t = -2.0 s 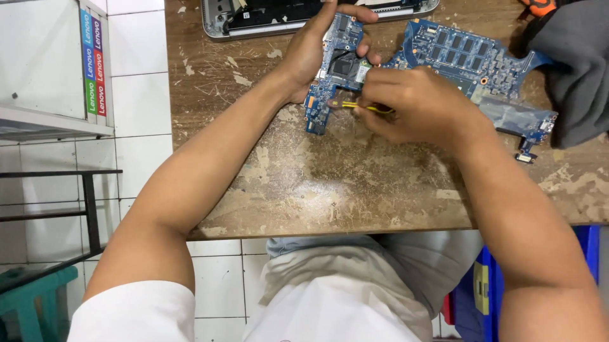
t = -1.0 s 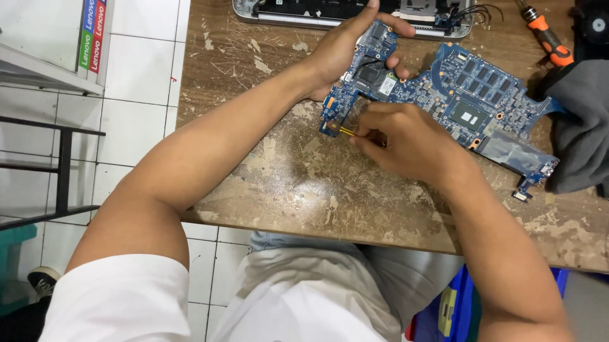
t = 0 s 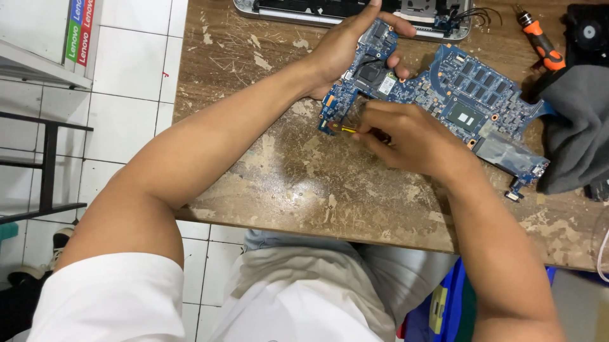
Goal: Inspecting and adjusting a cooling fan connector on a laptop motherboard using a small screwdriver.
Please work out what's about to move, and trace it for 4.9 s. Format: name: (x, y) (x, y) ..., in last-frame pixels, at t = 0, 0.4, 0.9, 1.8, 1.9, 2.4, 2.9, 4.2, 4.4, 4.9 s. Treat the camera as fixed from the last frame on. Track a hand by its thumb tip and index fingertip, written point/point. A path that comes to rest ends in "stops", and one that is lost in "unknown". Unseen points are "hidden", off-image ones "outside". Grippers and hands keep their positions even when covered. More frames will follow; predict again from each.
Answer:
small yellow-handled brush: (355, 131) (359, 132) (357, 132) (340, 122) (345, 119) (354, 130) (353, 122) (362, 119) (364, 127) (361, 129)
right hand: (359, 135)/(362, 140) (359, 140)/(373, 140) (357, 139)/(366, 143) (347, 123)/(348, 128) (348, 121)/(352, 126) (357, 136)/(365, 142) (350, 129)/(361, 135) (362, 127)/(374, 133) (365, 134)/(375, 142) (358, 138)/(366, 141)

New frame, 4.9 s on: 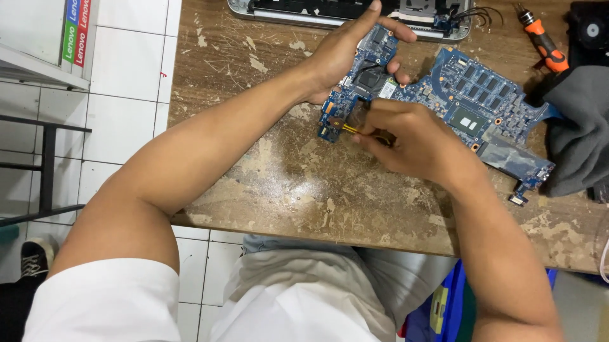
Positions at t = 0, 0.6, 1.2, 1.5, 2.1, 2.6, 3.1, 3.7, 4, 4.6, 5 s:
small yellow-handled brush: (359, 132) (366, 112) (387, 93) (379, 110) (359, 127) (375, 108) (375, 117) (372, 121) (374, 124) (363, 121) (358, 121)
right hand: (356, 142)/(365, 145) (364, 118)/(371, 120) (389, 98)/(382, 81) (386, 117)/(385, 110) (360, 136)/(356, 136) (378, 114)/(380, 117) (373, 129)/(388, 128) (368, 134)/(384, 132) (375, 135)/(381, 134) (364, 131)/(369, 130) (358, 129)/(361, 125)

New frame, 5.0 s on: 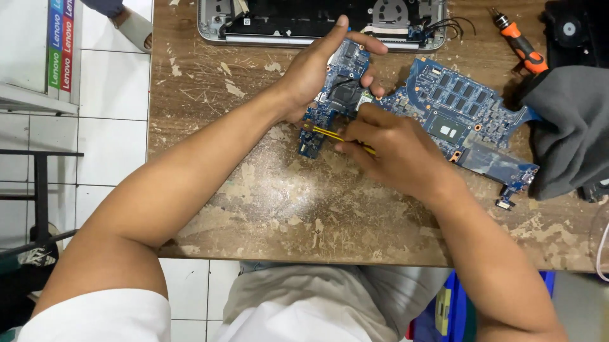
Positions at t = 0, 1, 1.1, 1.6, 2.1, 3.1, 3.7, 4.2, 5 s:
small yellow-handled brush: (341, 139) (354, 147) (358, 140) (346, 126) (362, 131) (343, 138) (341, 135) (350, 121) (348, 127)
left hand: (344, 18)/(385, 53) (348, 19)/(387, 57) (346, 17)/(384, 54) (346, 15)/(384, 54) (346, 19)/(384, 53) (346, 19)/(382, 55) (346, 16)/(382, 55) (342, 12)/(378, 58) (344, 15)/(375, 66)
right hand: (341, 147)/(345, 142) (355, 156)/(361, 155) (363, 144)/(369, 146) (347, 136)/(355, 137) (364, 139)/(377, 143) (346, 148)/(352, 150) (351, 144)/(348, 147) (352, 127)/(361, 127) (354, 134)/(359, 133)

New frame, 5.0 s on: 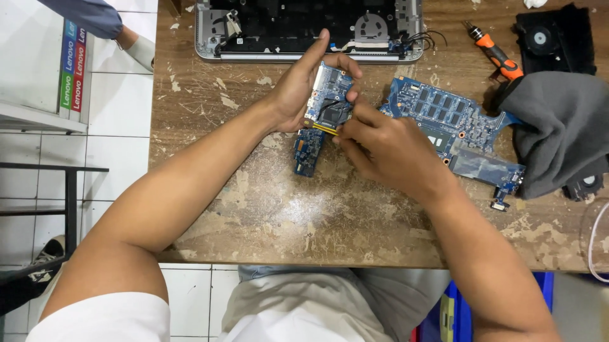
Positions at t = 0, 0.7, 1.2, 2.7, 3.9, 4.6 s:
small yellow-handled brush: (336, 133) (341, 139) (332, 140) (340, 156) (347, 147) (346, 146)
right hand: (341, 139)/(346, 138) (347, 143)/(347, 143) (337, 146)/(338, 145) (339, 166)/(351, 162) (351, 155)/(352, 154) (349, 151)/(353, 152)

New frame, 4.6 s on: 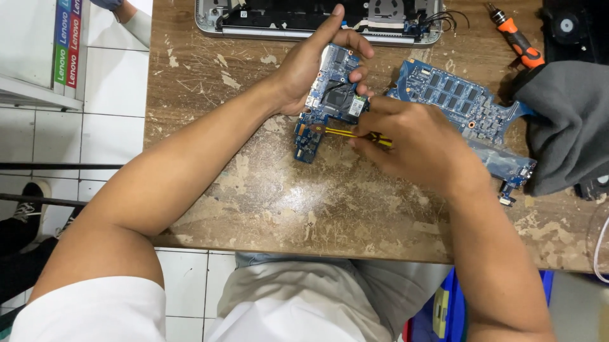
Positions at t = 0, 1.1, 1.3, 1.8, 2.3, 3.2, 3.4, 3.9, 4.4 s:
small yellow-handled brush: (353, 135) (336, 154) (333, 154) (339, 125) (335, 151) (346, 147) (336, 143) (336, 155) (338, 155)
right hand: (357, 140)/(360, 141) (340, 163)/(346, 164) (334, 164)/(344, 165) (339, 133)/(344, 127) (339, 158)/(342, 157) (348, 156)/(354, 157) (337, 154)/(348, 153) (340, 165)/(346, 165) (341, 167)/(351, 165)

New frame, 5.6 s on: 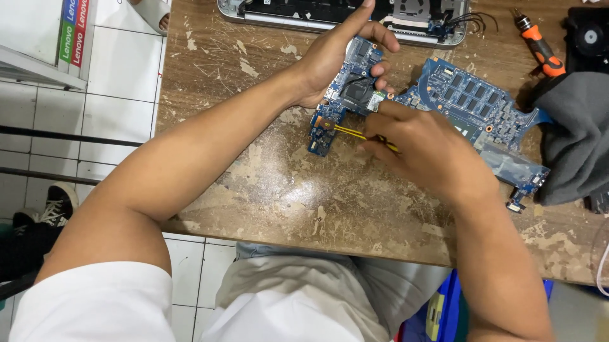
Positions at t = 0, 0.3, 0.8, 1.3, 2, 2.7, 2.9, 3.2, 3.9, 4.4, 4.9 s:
small yellow-handled brush: (361, 136) (368, 139) (354, 140) (358, 129) (352, 121) (373, 115) (362, 114) (368, 116) (367, 123) (370, 135) (350, 125)
right hand: (368, 144)/(376, 141) (374, 150)/(383, 148) (356, 151)/(362, 146) (363, 137)/(371, 134) (354, 130)/(362, 122) (378, 122)/(387, 122) (369, 121)/(371, 117) (370, 127)/(373, 122) (371, 130)/(378, 128) (369, 150)/(378, 148) (348, 135)/(357, 132)

